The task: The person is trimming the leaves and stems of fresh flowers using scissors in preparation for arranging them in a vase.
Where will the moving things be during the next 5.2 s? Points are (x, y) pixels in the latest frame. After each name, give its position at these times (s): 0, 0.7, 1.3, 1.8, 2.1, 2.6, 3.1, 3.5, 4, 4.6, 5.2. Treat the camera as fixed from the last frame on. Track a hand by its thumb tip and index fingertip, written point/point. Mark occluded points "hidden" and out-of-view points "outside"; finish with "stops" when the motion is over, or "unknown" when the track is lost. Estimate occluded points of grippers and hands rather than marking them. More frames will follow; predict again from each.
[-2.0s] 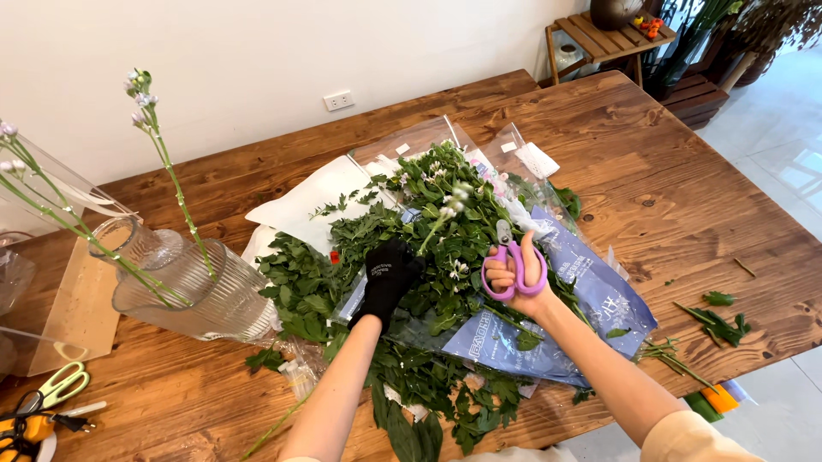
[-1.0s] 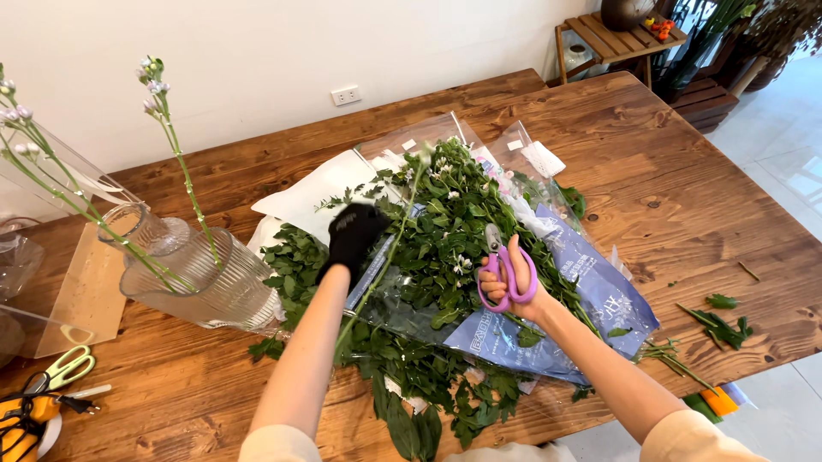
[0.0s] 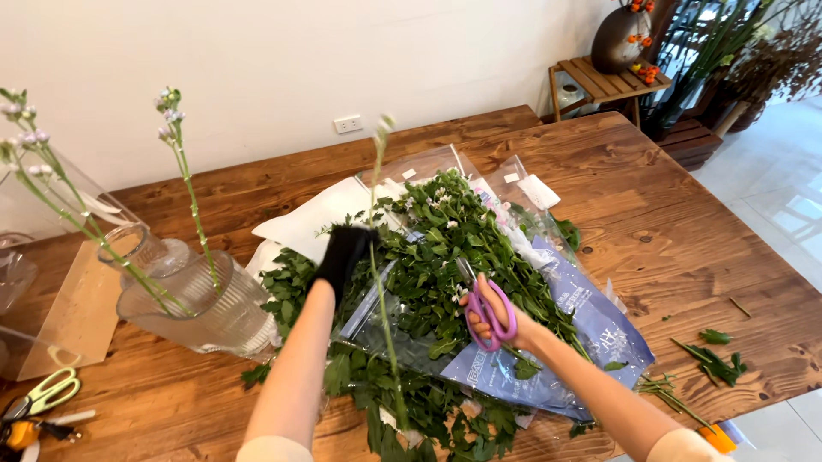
purple-handled scissors: (483, 304) (494, 327) (494, 323) (493, 314) (488, 312) (458, 317) (453, 318) (457, 316) (410, 296) (369, 265) (380, 235)
bare flower stem with pale buds: (374, 257) (354, 212) (360, 216) (373, 210) (300, 180) (239, 201) (102, 219) (199, 239) (203, 204) (197, 190) (207, 196)
left hand: (373, 240)/(372, 242) (354, 207)/(359, 203) (376, 233)/(379, 239) (379, 223)/(377, 235) (329, 202)/(329, 215) (250, 236)/(260, 238) (143, 241)/(145, 255) (200, 294)/(200, 283) (232, 191)/(194, 184) (220, 181)/(197, 183) (209, 191)/(209, 194)
right hand: (485, 272)/(463, 302) (482, 293)/(471, 342) (473, 304)/(479, 328) (473, 293)/(477, 315) (467, 289)/(470, 312) (437, 297)/(441, 319) (435, 299)/(438, 320) (439, 299)/(441, 323) (391, 282)/(396, 303) (342, 250)/(352, 270) (357, 224)/(363, 245)

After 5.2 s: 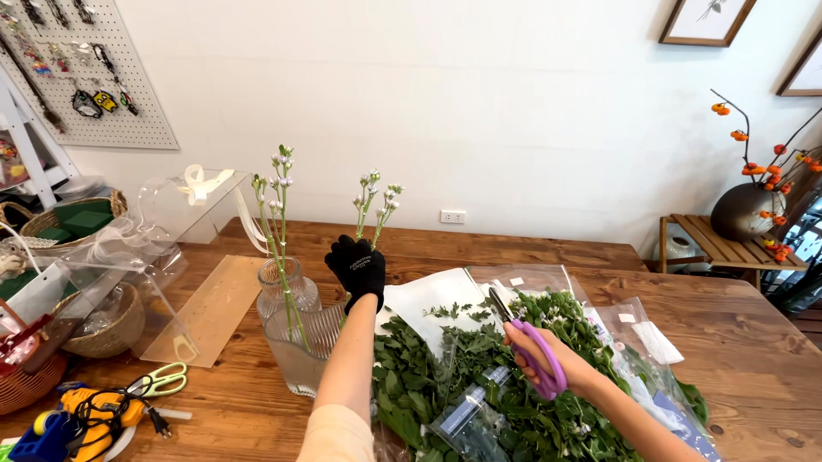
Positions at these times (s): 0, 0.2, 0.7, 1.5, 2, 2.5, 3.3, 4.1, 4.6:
purple-handled scissors: (528, 348) (526, 353) (505, 365) (535, 380) (559, 391) (573, 413) outside outside outside
bare flower stem with pale buds: (370, 259) (369, 260) (347, 302) (371, 293) (340, 261) (356, 260) stops
bunch of greenery in clear sleeve: (498, 411) (498, 411) (498, 411) (498, 411) (498, 411) (498, 411) (492, 388) (512, 399) (540, 399)
left hand: (369, 255)/(367, 257) (375, 256)/(370, 265) (349, 313)/(366, 306) (377, 302)/(380, 293) (352, 253)/(299, 243) (479, 306)/(433, 267) (549, 351)/(556, 348) (559, 443)/(550, 430) (626, 420)/(612, 429)
right hand: (510, 330)/(505, 351) (507, 336)/(504, 360) (483, 344)/(480, 367) (513, 353)/(511, 381) (537, 360)/(532, 388) (556, 378)/(549, 404) outside outside outside

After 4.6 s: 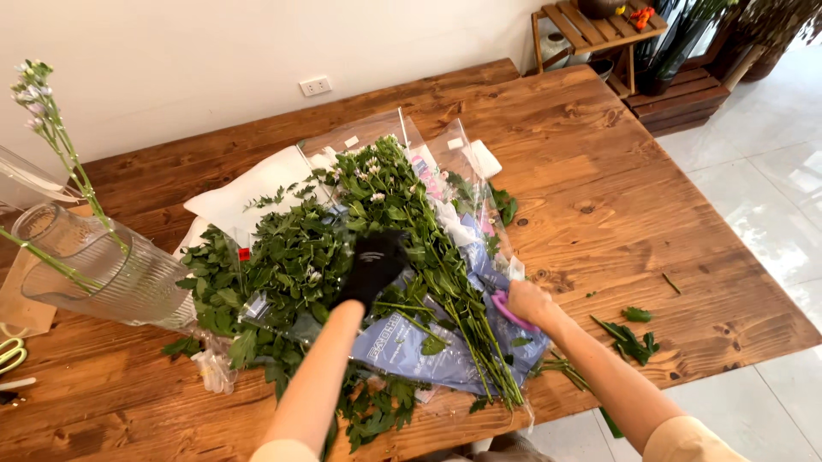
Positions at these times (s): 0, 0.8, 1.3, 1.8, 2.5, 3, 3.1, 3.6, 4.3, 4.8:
purple-handled scissors: (502, 304) (507, 308) (508, 310) (526, 298) (489, 300) (494, 303) (495, 299) (486, 292) (478, 311) (484, 307)
leafy flower stem with pale blossoms: hidden hidden hidden hidden (395, 213) (354, 207) (352, 203) (421, 231) (424, 248) (323, 195)
left hand: (409, 249)/(403, 260) (414, 230)/(384, 231) (410, 244)/(413, 231) (411, 205)/(409, 212) (394, 229)/(397, 197) (349, 186)/(350, 195) (351, 186)/(347, 196) (382, 192)/(396, 195) (412, 235)/(410, 240) (313, 187)/(316, 180)
right hand: (493, 308)/(509, 304) (497, 307)/(512, 305) (501, 307)/(512, 303) (509, 311)/(515, 311) (477, 314)/(482, 305) (493, 321)/(496, 311) (492, 316)/(494, 308) (480, 300)/(486, 289) (469, 322)/(476, 309) (475, 324)/(483, 315)

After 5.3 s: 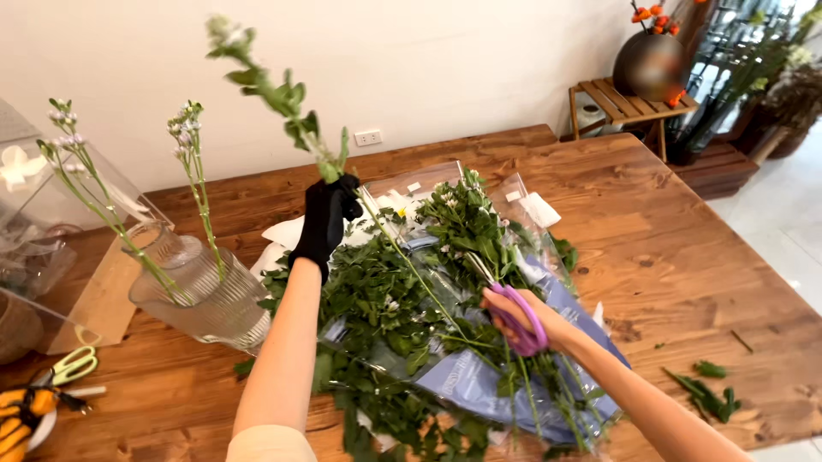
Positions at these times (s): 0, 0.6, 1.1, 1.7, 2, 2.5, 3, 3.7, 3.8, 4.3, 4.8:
purple-handled scissors: (506, 308) (422, 334) (421, 332) (410, 345) (418, 342) (419, 333) (406, 330) (414, 302) (419, 300) (433, 296) (434, 298)
leafy flower stem with pale blossoms: (367, 205) (382, 237) (388, 243) (396, 262) (401, 266) (392, 268) (392, 270) (384, 263) (387, 258) (402, 256) (401, 257)
left hand: (355, 188)/(354, 187) (367, 207)/(372, 204) (379, 222)/(386, 218) (397, 241)/(404, 238) (401, 246)/(405, 241) (384, 262)/(391, 257) (387, 261)/(398, 259) (387, 263)/(385, 265) (389, 265)/(385, 263) (402, 262)/(399, 262) (400, 268)/(398, 265)
right hand: (485, 291)/(486, 314) (405, 300)/(405, 339) (407, 300)/(405, 343) (403, 311)/(390, 346) (407, 313)/(402, 339) (413, 301)/(402, 332) (396, 298)/(389, 327) (410, 268)/(394, 301) (417, 263)/(398, 298) (440, 256)/(412, 292) (449, 256)/(410, 294)

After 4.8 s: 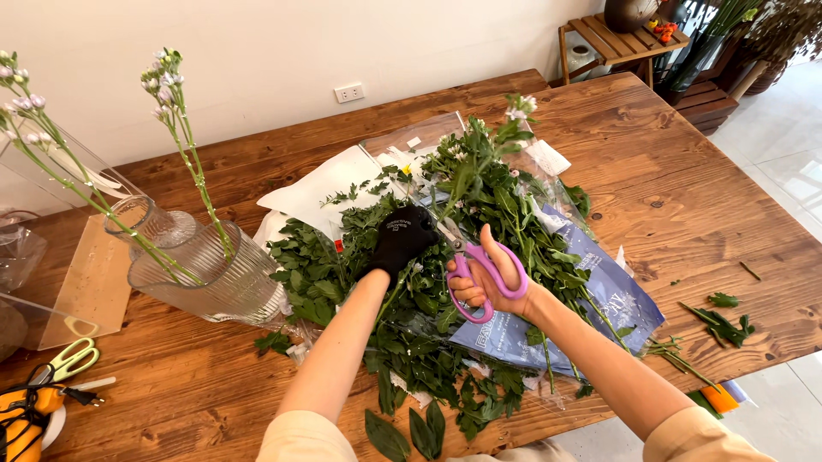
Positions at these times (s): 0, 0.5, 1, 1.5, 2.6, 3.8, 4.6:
left hand: (434, 240)/(430, 238) (438, 241)/(432, 247) (431, 241)/(425, 246) (439, 242)/(429, 249) (433, 247)/(425, 251) (424, 252)/(418, 255) (420, 255)/(417, 251)
right hand: (490, 223)/(451, 267) (480, 221)/(451, 261) (473, 233)/(447, 271) (481, 224)/(447, 263) (481, 222)/(453, 257) (467, 238)/(449, 277) (456, 273)/(497, 262)

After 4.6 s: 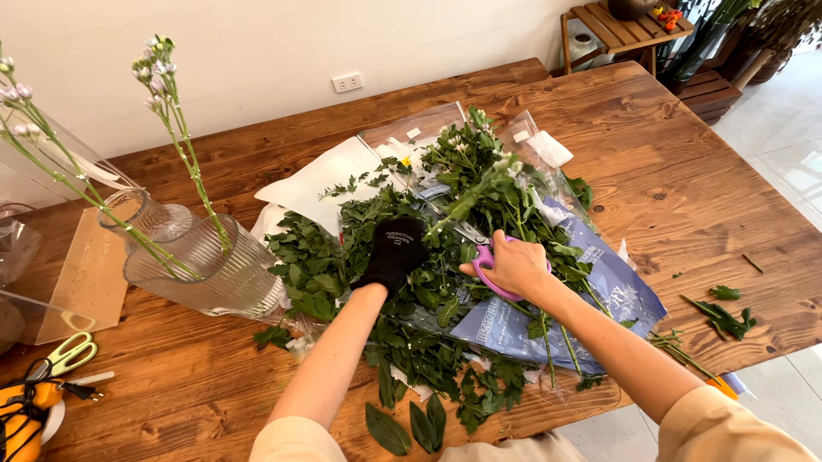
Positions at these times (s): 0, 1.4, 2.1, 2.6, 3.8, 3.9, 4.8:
purple-handled scissors: (492, 258) (487, 266) (483, 260) (484, 262) (497, 272) (496, 276) (523, 292)
leafy flower stem with pale blossoms: (429, 236) (422, 242) (424, 249) (422, 252) (429, 262) (433, 267) (468, 250)
left hand: (421, 247)/(418, 244) (418, 258)/(412, 260) (423, 261)/(415, 263) (421, 264)/(414, 265) (426, 267)/(419, 268) (427, 275)/(421, 278) (470, 262)/(464, 264)
right hand: (458, 265)/(500, 255) (477, 249)/(471, 271) (455, 270)/(491, 264) (462, 271)/(487, 267) (499, 236)/(476, 272) (506, 240)/(477, 276) (529, 256)/(504, 288)

